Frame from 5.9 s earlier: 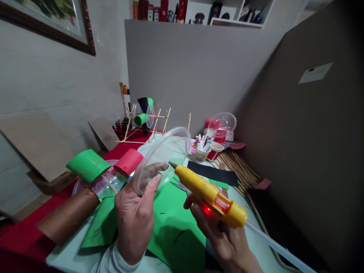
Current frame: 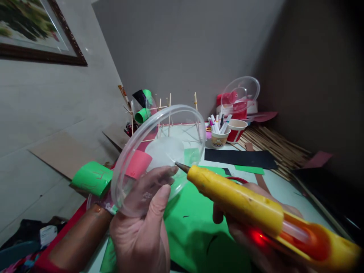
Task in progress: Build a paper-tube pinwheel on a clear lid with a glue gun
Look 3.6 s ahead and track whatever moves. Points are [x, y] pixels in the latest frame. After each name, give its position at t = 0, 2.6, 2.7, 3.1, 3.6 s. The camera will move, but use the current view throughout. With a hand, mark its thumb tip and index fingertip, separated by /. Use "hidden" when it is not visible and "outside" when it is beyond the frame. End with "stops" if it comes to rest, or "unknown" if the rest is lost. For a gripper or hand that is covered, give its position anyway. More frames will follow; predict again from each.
clear round plastic lid: [159, 160] [258, 210] [227, 211] [217, 212] [226, 185]
yellow hot glue gun: hidden [244, 191] [244, 180] [330, 149] hidden
left hand: [168, 177]/[166, 171] [172, 217]/[171, 200] [188, 216]/[176, 203] [205, 217]/[224, 200] unknown

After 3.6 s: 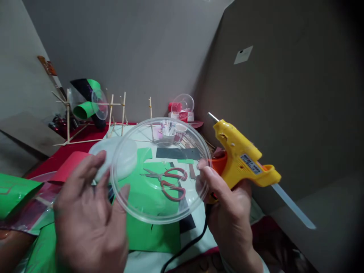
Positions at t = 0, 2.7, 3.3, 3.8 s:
clear round plastic lid: [162, 170] [152, 184] [170, 169] [136, 164]
yellow hot glue gun: [242, 158] hidden [236, 159] [220, 153]

